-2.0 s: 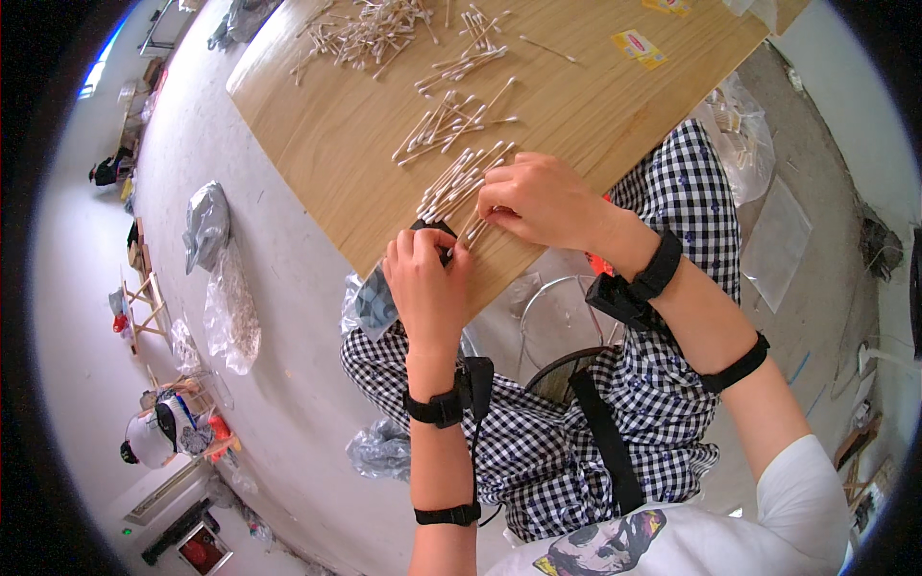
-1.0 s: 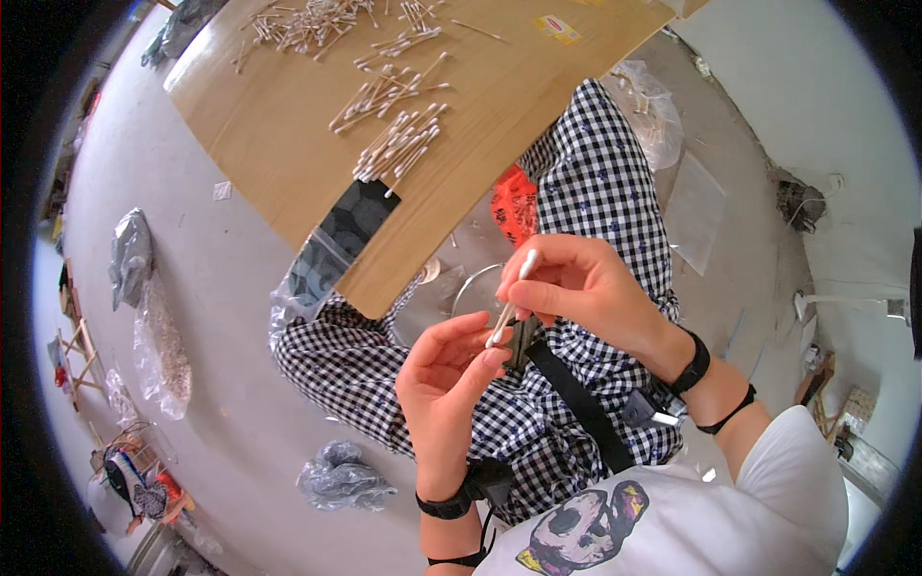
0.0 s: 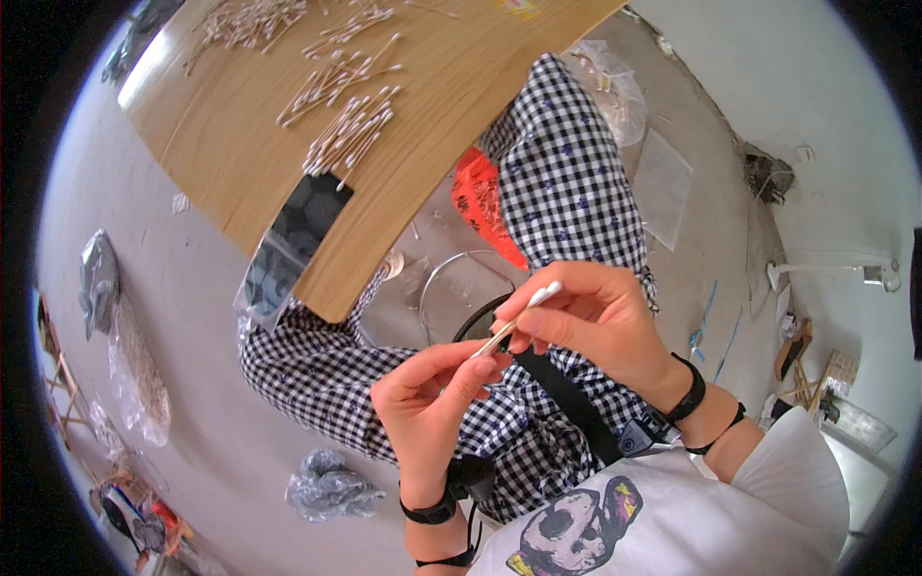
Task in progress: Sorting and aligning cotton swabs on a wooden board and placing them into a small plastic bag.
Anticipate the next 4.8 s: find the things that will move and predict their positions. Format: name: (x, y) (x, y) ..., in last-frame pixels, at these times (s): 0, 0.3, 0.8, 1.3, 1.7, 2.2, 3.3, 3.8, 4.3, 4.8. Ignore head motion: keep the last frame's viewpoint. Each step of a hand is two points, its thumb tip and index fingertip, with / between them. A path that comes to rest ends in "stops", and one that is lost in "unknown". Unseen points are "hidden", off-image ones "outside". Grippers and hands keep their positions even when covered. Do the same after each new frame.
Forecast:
pair of cotton swabs: (516, 321) (520, 319) (673, 145) hidden hidden hidden hidden hidden hidden hidden
large bunch of cotton swabs: (350, 134) (350, 134) (350, 134) (350, 134) (385, 150) (369, 143) (366, 158) stops
left hand: (484, 357)/(481, 340) (494, 364)/(487, 351) (445, 334)/(436, 302) (401, 209)/(328, 169) (453, 186)/(360, 153) (431, 176)/(338, 141) (261, 227)/(253, 203) (257, 204)/(260, 175) (386, 188)/(292, 148) (265, 209)/(248, 197)
right hand: (523, 320)/(503, 314) (535, 310)/(510, 322) (683, 149)/(673, 139) (512, 60)/(508, 27) (427, 84)/(416, 75) (401, 90)/(389, 76) (387, 80)/(361, 89) (376, 79)/(340, 100) (423, 54)/(377, 77) (391, 58)/(345, 82)

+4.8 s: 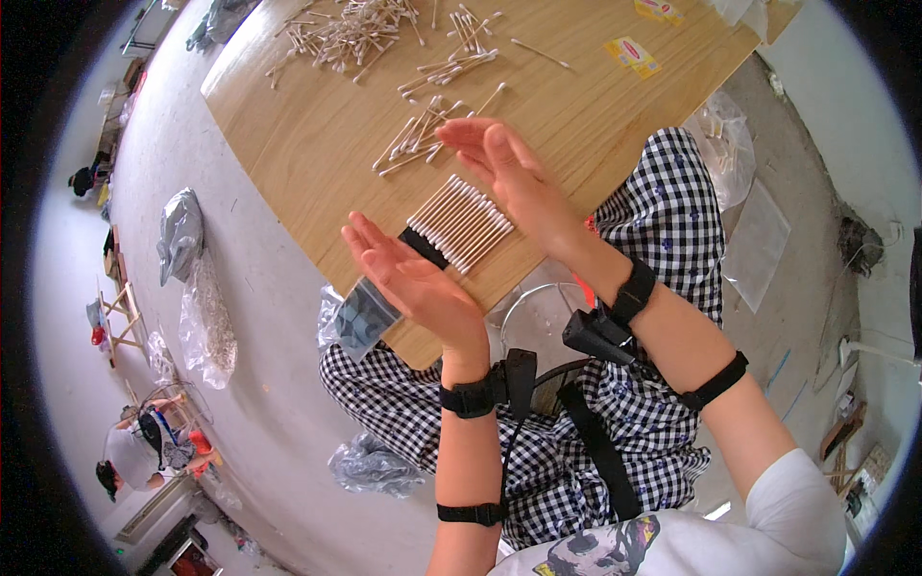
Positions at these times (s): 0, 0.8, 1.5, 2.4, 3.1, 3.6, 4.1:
large bunch of cotton swabs: (460, 225) (475, 217) (472, 211) hidden (478, 212) (480, 211) hidden
left hand: (362, 262)/(345, 230) (533, 245)/(440, 194) (533, 231)/(436, 188) unknown
right hand: (493, 126)/(446, 132) (517, 131)/(488, 138) (526, 209)/(519, 216) (524, 201)/(518, 210) (522, 188)/(511, 194) (521, 187)/(509, 193) (506, 187)/(505, 191)

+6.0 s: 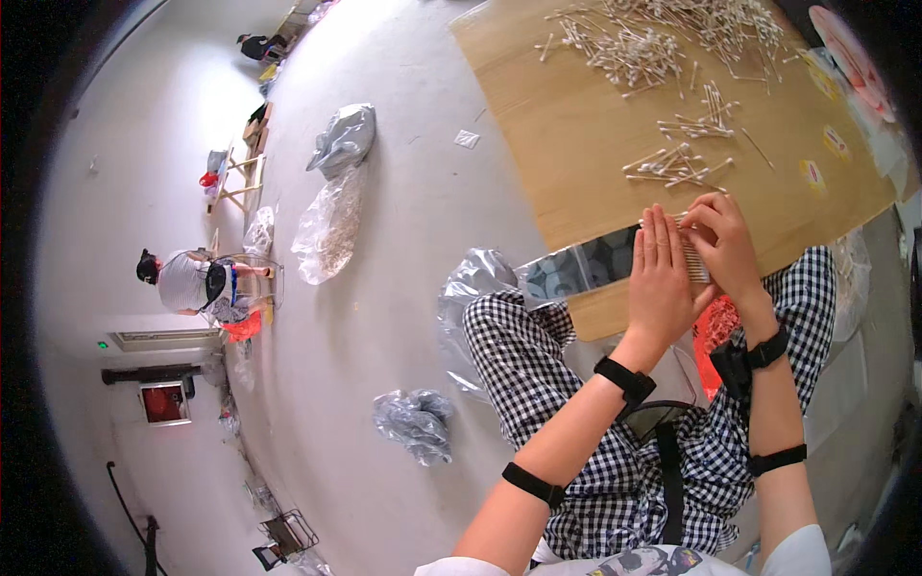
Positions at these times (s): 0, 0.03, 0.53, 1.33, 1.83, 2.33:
large bunch of cotton swabs: (691, 259) (691, 259) (685, 268) (650, 263) (639, 261) (627, 260)
left hand: (716, 283)/(665, 216) (716, 284)/(665, 217) (713, 295)/(660, 231) (599, 241)/(595, 208) unknown
right hand: (692, 229)/(694, 223) (690, 228)/(693, 222) (706, 212)/(709, 195) (650, 235)/(642, 190) (619, 245)/(615, 201) (630, 238)/(610, 194)

